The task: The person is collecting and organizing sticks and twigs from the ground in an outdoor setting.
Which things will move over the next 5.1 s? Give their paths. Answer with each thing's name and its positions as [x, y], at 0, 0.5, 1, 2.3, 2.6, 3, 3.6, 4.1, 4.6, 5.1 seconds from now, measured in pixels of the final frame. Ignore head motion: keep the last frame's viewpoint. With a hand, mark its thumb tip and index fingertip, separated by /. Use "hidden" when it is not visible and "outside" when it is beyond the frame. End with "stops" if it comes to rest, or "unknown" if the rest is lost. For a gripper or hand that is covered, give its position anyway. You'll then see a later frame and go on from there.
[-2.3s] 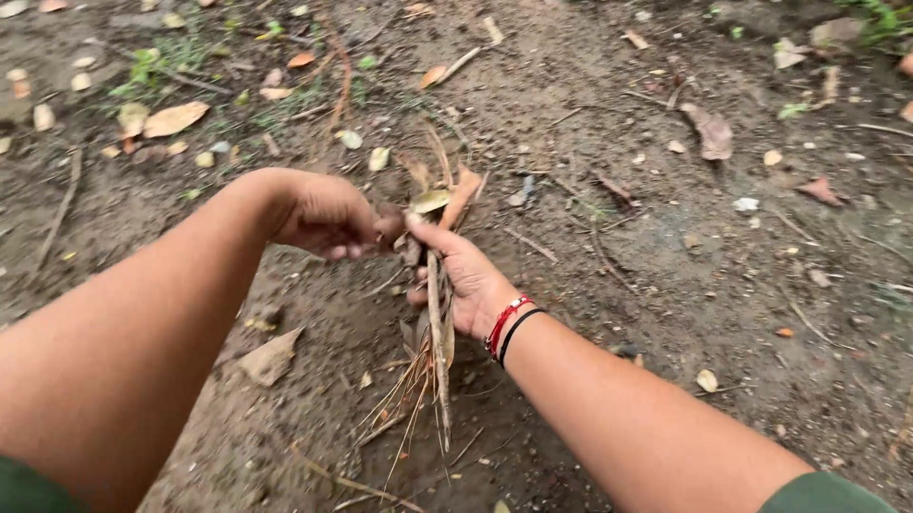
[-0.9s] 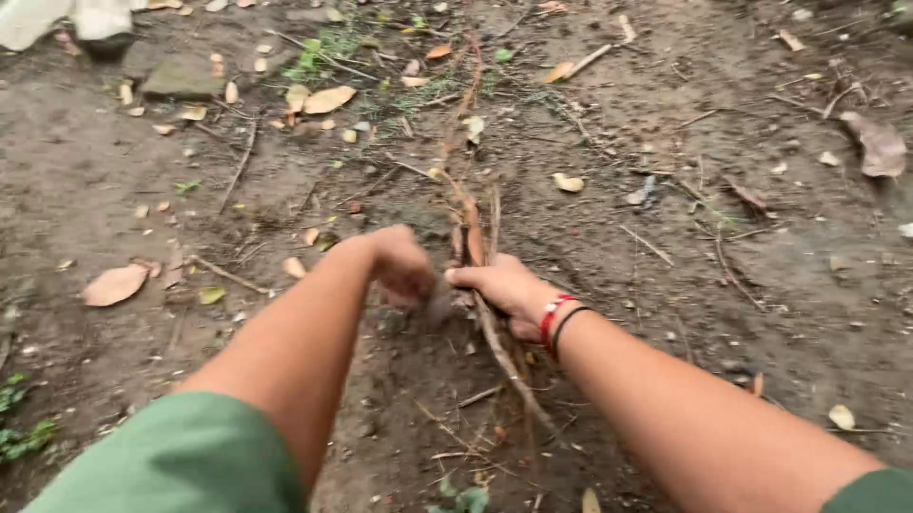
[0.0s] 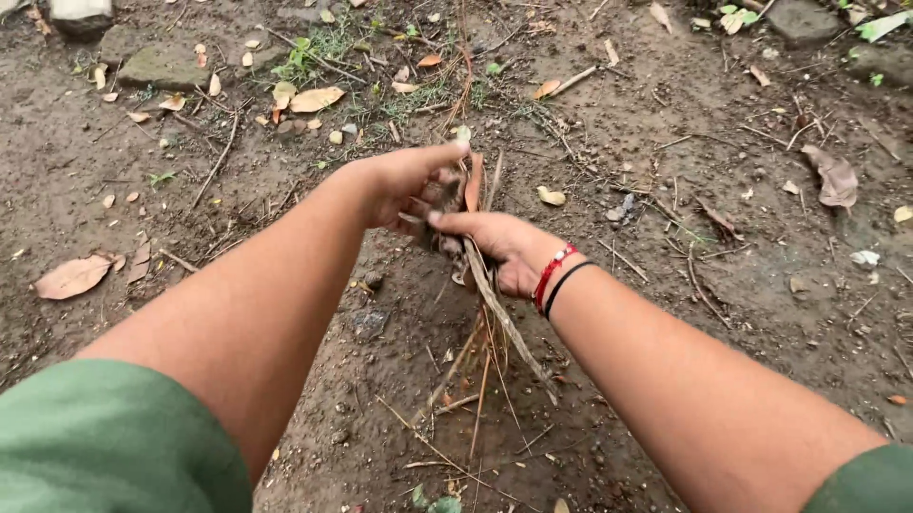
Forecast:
bundle of thin twigs and dry leaves: [474, 256] [503, 209] [430, 127] [664, 34] [559, 15] outside [839, 47] [765, 192] [780, 180] [793, 171]
large curled brown leaf: [832, 177] [832, 177] [832, 177] [832, 177] [832, 177] [832, 177] [832, 177] [832, 177] [856, 164] [848, 150]
left hand: [468, 151]/[453, 197] [507, 92]/[500, 136] [454, 19]/[430, 32] outside outside outside outside [690, 167]/[640, 156] [717, 216]/[687, 173] [676, 220]/[674, 186]
right hand: [431, 224]/[438, 235] [462, 164]/[469, 189] [358, 101]/[366, 108] outside/[584, 10] outside outside outside/[792, 12] [748, 180]/[758, 190] [747, 191]/[797, 178] [784, 195]/[809, 191]

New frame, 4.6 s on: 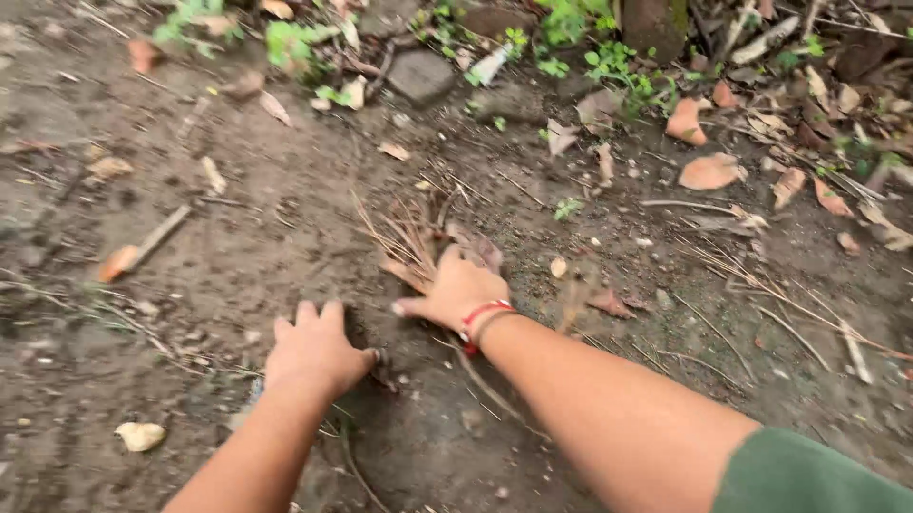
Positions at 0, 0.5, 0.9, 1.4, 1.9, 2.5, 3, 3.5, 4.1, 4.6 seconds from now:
bundle of thin twigs and dry leaves: [435, 278] [445, 263] [509, 231] [426, 265] [329, 286] [186, 334] [6, 263] outside hidden hidden
large curled brown leaf: [482, 251] [473, 235] [479, 225] hidden hidden hidden hidden hidden hidden hidden
left hand: [376, 357]/[335, 308] [326, 388]/[324, 332] [317, 396]/[313, 338] [327, 384]/[315, 336] [297, 277]/[305, 293] [194, 284]/[210, 287] outside/[7, 208] outside unknown
right hand: [400, 310]/[457, 263] [442, 297]/[471, 275] [486, 235]/[546, 206] [422, 275]/[447, 275] [321, 311]/[352, 305] [192, 363]/[214, 337] outside outside unknown

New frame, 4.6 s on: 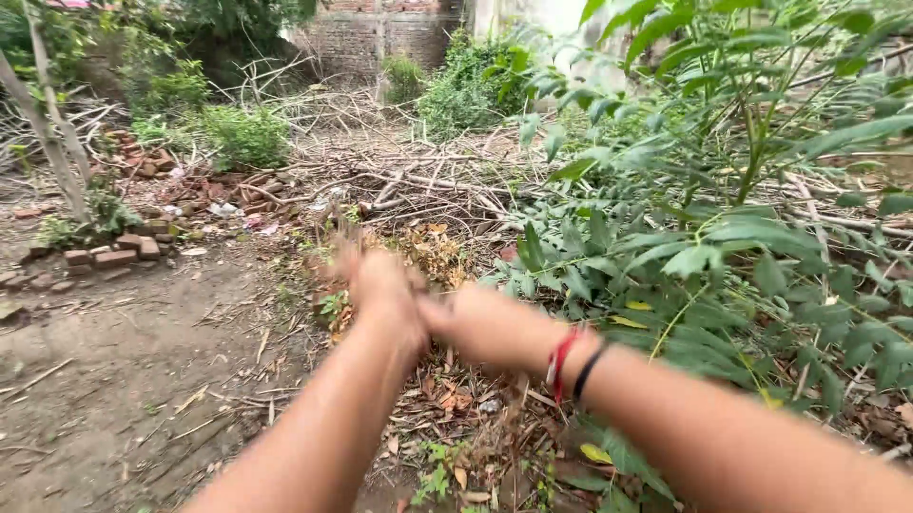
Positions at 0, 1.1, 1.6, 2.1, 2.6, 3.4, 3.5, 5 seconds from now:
bundle of thin twigs and dry leaves: [417, 292] [423, 102] [383, 112] [386, 119] [393, 131] hidden hidden hidden
left hand: [394, 272]/[378, 262] [396, 100]/[389, 99] [374, 82]/[373, 83] [384, 105]/[384, 108] [390, 118]/[394, 125] [395, 120]/[398, 131] [396, 120]/[400, 130] [375, 113]/[369, 117]
right hand: [417, 295]/[450, 332] [401, 76]/[435, 122] [375, 97]/[402, 122] [387, 113]/[403, 127] [393, 127]/[408, 128] [397, 128]/[406, 121] [397, 130]/[404, 126] [379, 139]/[372, 126]

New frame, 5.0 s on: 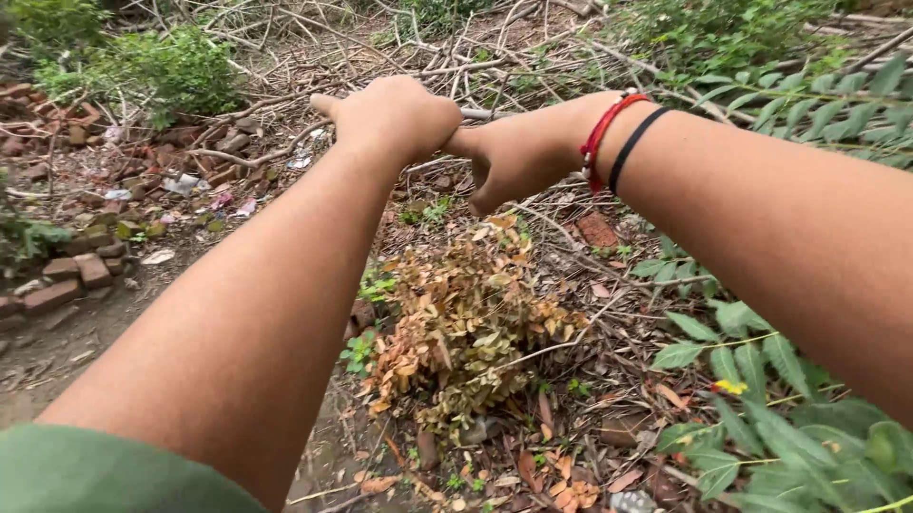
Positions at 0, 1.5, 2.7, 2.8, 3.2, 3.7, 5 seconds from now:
left hand: [439, 117]/[416, 122] [30, 378]/[11, 378] [215, 466]/[206, 471] [224, 482]/[219, 483] outside outside outside
right hand: [477, 217]/[436, 160] [78, 417]/[41, 384] [301, 495]/[283, 482] [312, 508]/[303, 497] outside [321, 501]/[327, 474] outside

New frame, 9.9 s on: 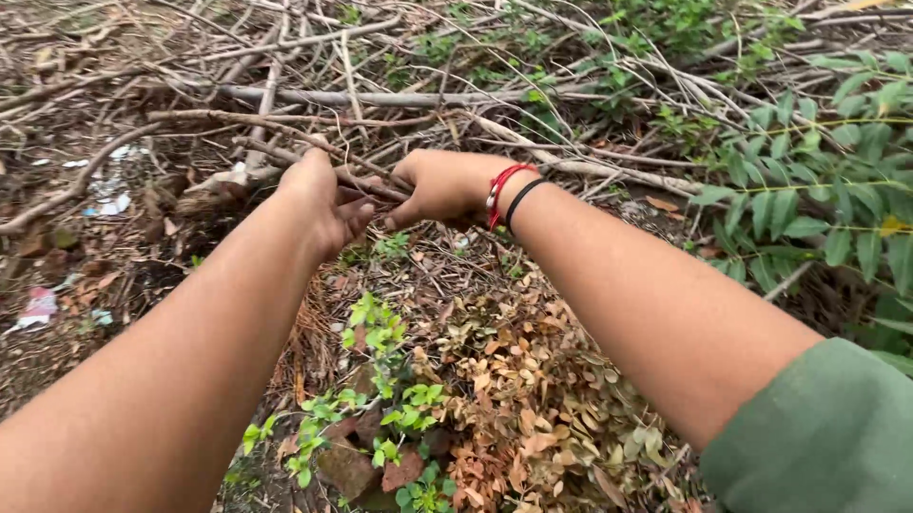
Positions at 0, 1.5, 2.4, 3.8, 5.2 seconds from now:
bunch of long bare sticks: [368, 178] outside hidden hidden hidden
left hand: [322, 146]/[355, 166] outside [57, 354]/[55, 354] [190, 494]/[197, 479] [200, 455]/[198, 460]
right hand: [391, 222]/[409, 210] outside [82, 372]/[77, 357] [218, 491]/[215, 481] [204, 437]/[206, 439]

